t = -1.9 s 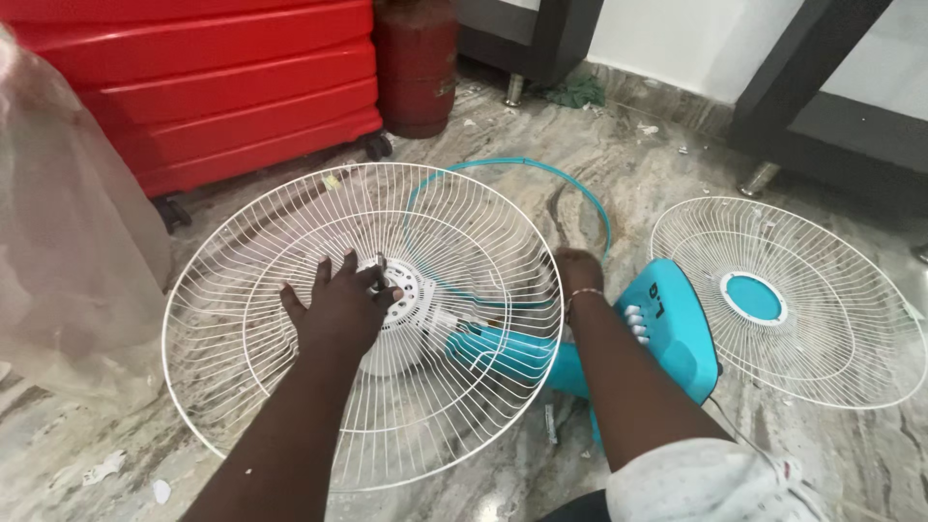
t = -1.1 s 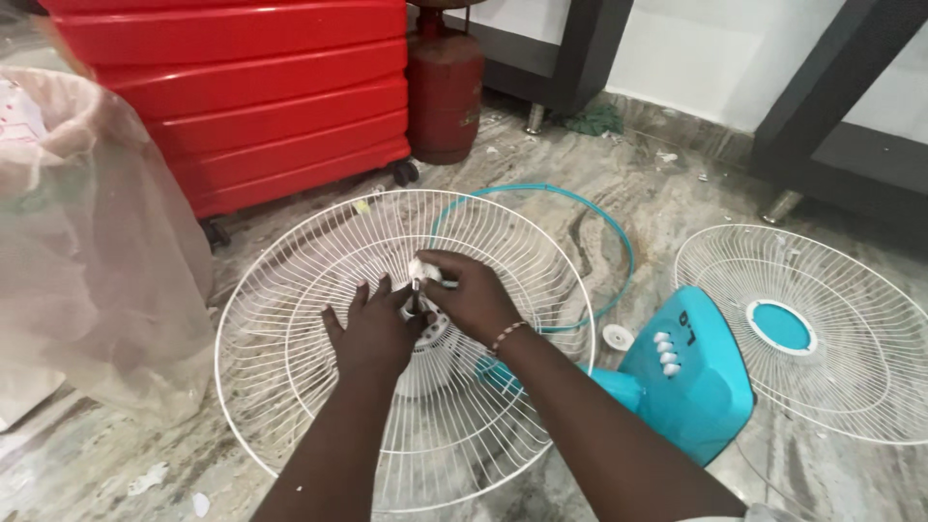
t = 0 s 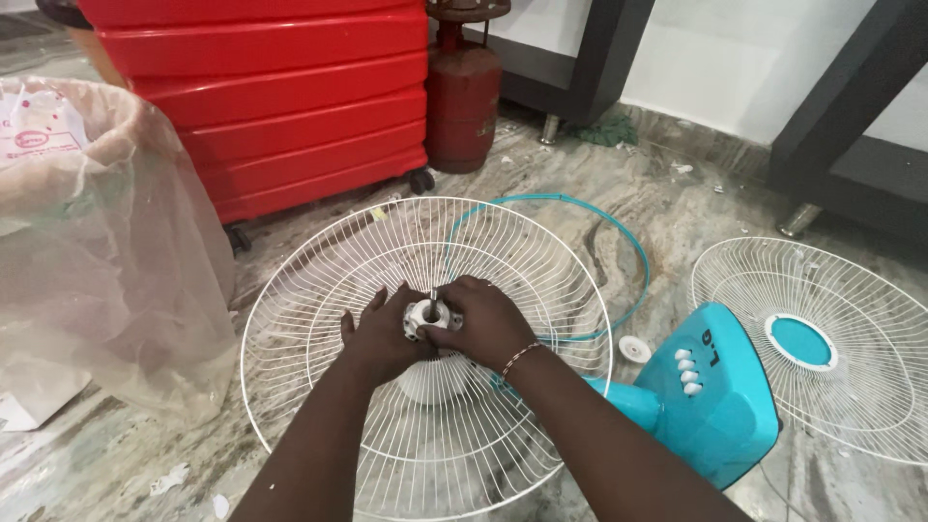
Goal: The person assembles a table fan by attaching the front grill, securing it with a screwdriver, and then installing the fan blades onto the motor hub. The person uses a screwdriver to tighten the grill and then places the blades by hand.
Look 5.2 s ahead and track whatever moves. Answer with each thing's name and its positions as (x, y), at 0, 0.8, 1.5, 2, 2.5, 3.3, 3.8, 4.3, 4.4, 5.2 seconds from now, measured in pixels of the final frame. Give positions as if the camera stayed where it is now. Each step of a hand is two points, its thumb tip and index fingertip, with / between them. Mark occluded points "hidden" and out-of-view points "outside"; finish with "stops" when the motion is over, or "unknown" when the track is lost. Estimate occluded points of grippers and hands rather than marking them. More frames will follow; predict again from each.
left hand: (450, 356)/(424, 301) (451, 355)/(426, 304) (452, 356)/(422, 279) (452, 359)/(405, 274) stops
right hand: (428, 336)/(437, 303) (431, 336)/(445, 299) (435, 326)/(449, 301) (429, 330)/(459, 309) (436, 336)/(456, 305) (449, 290)/(456, 295) (444, 292)/(454, 307) (435, 320)/(451, 297) (433, 319)/(447, 304) (431, 319)/(457, 315)

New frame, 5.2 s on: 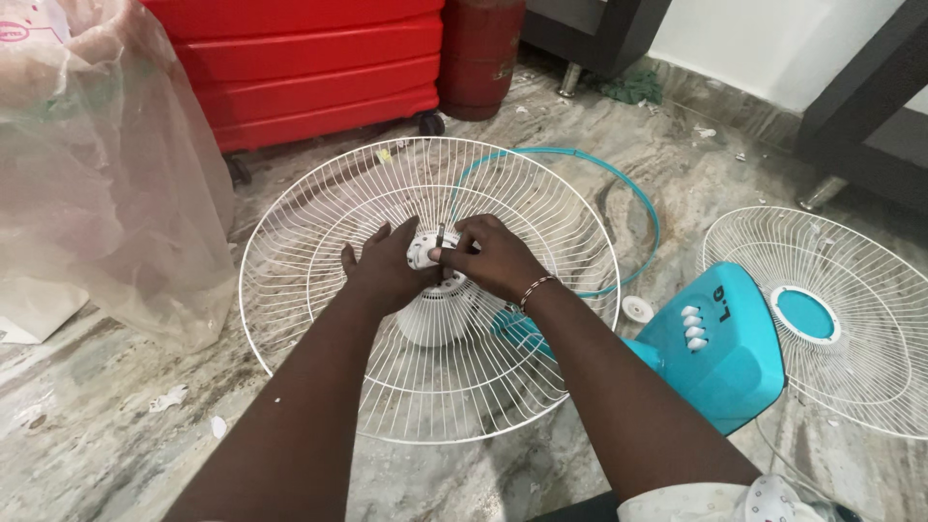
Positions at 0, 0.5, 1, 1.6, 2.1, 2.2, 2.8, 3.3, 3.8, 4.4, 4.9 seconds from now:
teal table fan body with white motor: (638, 355) (638, 355) (638, 355) (638, 355) (638, 355) (638, 355) (638, 351) (637, 355) (636, 354) (577, 354) (569, 350)
left hand: (450, 278)/(414, 221) (428, 272)/(412, 222) (424, 266)/(415, 228) (442, 285)/(410, 226) (411, 258)/(406, 229) (410, 253)/(403, 226) (428, 273)/(414, 226) (419, 263)/(415, 230) (432, 278)/(416, 229) (418, 267)/(421, 233) (413, 259)/(414, 234)
right hand: (434, 259)/(460, 258) (447, 272)/(446, 245) (454, 274)/(444, 232) (466, 262)/(458, 255) (466, 263)/(442, 242) (463, 261)/(445, 243) (463, 262)/(459, 258) (463, 258)/(452, 248) (461, 259)/(464, 258) (457, 271)/(439, 238) (445, 281)/(446, 246)

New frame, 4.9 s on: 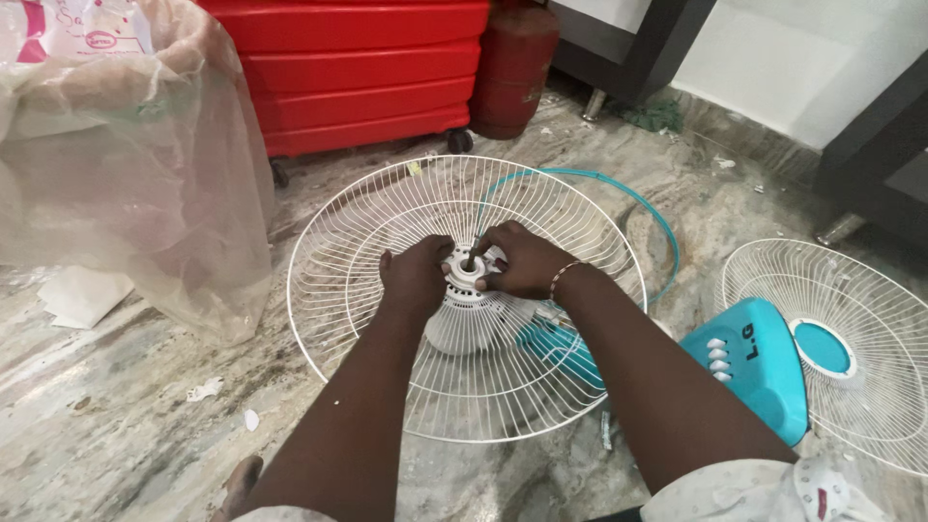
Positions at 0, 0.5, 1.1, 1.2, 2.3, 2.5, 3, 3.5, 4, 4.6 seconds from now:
left hand: (444, 268)/(447, 244) (453, 267)/(449, 241) (473, 292)/(448, 240) (472, 291)/(452, 240) (448, 270)/(462, 241) (450, 272)/(449, 228) (458, 270)/(445, 240) (450, 268)/(445, 254) (438, 260)/(448, 250) (441, 257)/(452, 250)
right hand: (477, 291)/(479, 258) (471, 293)/(491, 260) (481, 289)/(491, 264) (483, 295)/(489, 265) (477, 299)/(488, 253) (471, 290)/(471, 248) (480, 283)/(462, 246) (477, 282)/(466, 238) (472, 285)/(478, 241) (483, 276)/(470, 245)

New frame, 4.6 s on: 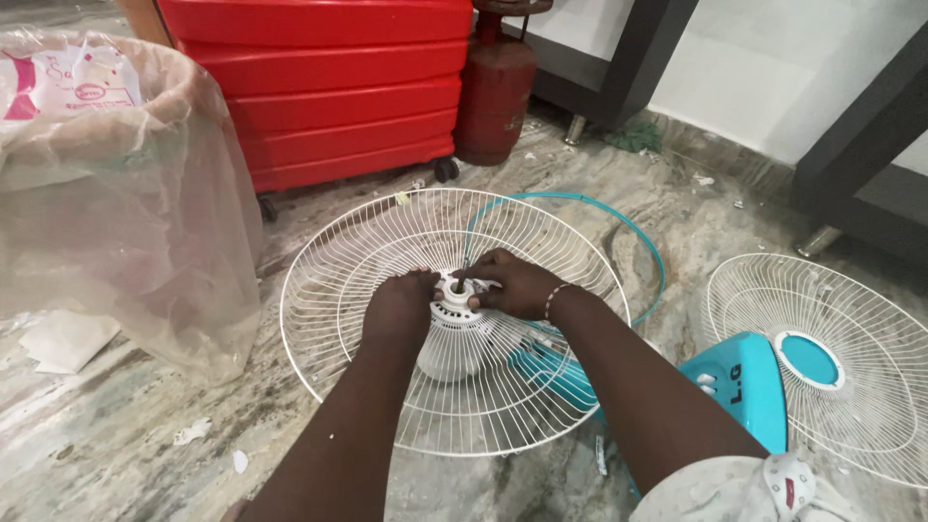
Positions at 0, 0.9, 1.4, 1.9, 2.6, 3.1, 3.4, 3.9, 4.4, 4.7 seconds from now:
left hand: (429, 290)/(439, 282) (435, 290)/(432, 279) (475, 315)/(433, 295) (476, 315)/(432, 292) (470, 316)/(437, 297) (460, 320)/(431, 299) (458, 322)/(434, 301) (458, 321)/(437, 288) stops
right hand: (471, 307)/(457, 277) (463, 308)/(468, 278) (476, 297)/(470, 280) (473, 311)/(466, 280) (474, 309)/(466, 281) (475, 310)/(473, 285) (477, 309)/(477, 287) (480, 311)/(481, 287) (481, 309)/(483, 293) (482, 312)/(486, 297)

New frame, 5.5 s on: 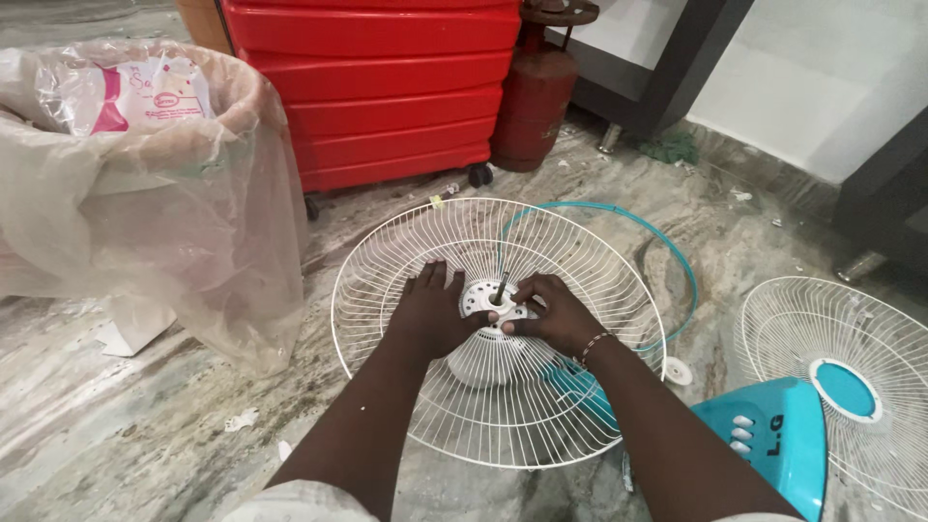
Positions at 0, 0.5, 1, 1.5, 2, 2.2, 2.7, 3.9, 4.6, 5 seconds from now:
white plastic lock nut: (503, 304) (499, 309) (503, 308) (640, 264) hidden hidden hidden hidden hidden hidden
teal plastic rim ring: (599, 278) (599, 278) (599, 278) (599, 278) (599, 278) (599, 278) (606, 295) (609, 287) (643, 262) (676, 215)
teal table fan body with white motor: (621, 413) (615, 413) (608, 407) (629, 417) (625, 427) (621, 420) (628, 420) (639, 428) (638, 427) (659, 431)
left hand: (493, 318)/(457, 269) (487, 313)/(459, 274) (495, 316)/(462, 270) (529, 316)/(486, 268) (535, 323)/(490, 276) (536, 323)/(488, 276) (407, 299)/(401, 276) (485, 351)/(433, 291) (473, 356)/(447, 303) (400, 311)/(360, 270)
right hand: (504, 331)/(519, 304) (504, 329)/(518, 310) (499, 334)/(516, 306) (629, 263)/(628, 252) (600, 341)/(599, 341) (568, 356)/(566, 356) (580, 338)/(579, 338) (584, 333)/(583, 333) (611, 315)/(608, 313) (681, 271)/(678, 258)

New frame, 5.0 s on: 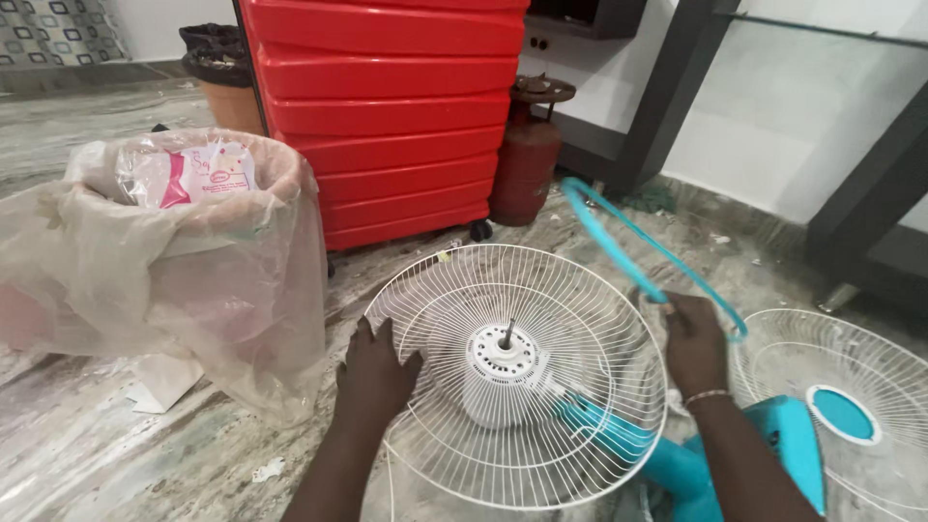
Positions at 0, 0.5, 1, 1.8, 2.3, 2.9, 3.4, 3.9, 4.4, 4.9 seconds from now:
teal plastic rim ring: (654, 261) (490, 367) (505, 352) (524, 357) (524, 351) (524, 354) (521, 346) (524, 354) stops
left hand: (421, 356)/(383, 321) (391, 315)/(352, 322) (367, 351)/(358, 313) (378, 333)/(366, 307) (372, 328)/(361, 311) (369, 327)/(359, 314) (362, 322)/(357, 312) (367, 336)/(359, 320) (366, 326)/(357, 313) (365, 338)/(352, 324)
right hand: (664, 308)/(660, 297) (546, 435)/(528, 419) (650, 333)/(677, 313) (655, 347)/(656, 341) (655, 339)/(656, 335) stops

